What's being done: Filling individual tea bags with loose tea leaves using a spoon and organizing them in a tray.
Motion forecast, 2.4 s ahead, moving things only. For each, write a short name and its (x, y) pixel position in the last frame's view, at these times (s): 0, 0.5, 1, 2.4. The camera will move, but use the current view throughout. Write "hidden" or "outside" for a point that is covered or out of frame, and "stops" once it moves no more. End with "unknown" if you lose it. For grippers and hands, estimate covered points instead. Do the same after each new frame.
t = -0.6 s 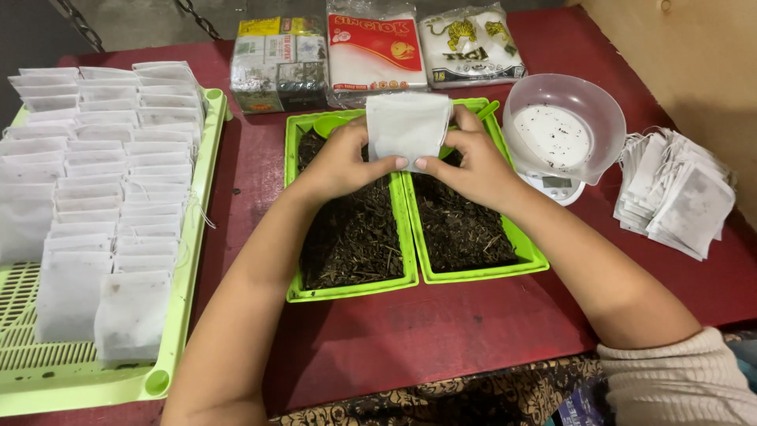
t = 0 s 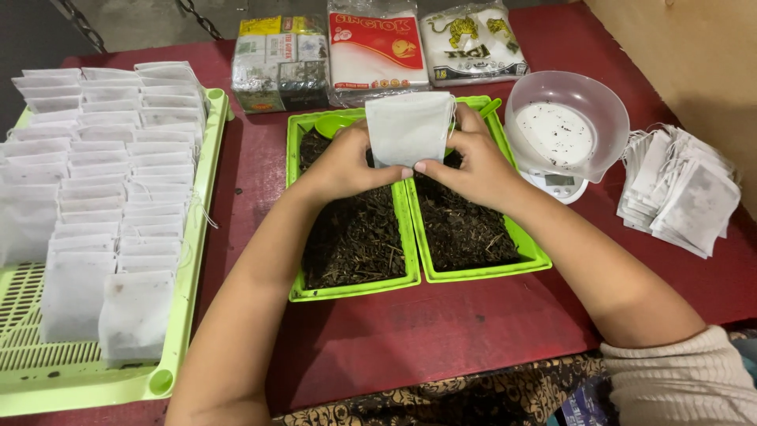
white tea bag: (408, 131) (410, 132) (416, 135) (414, 148)

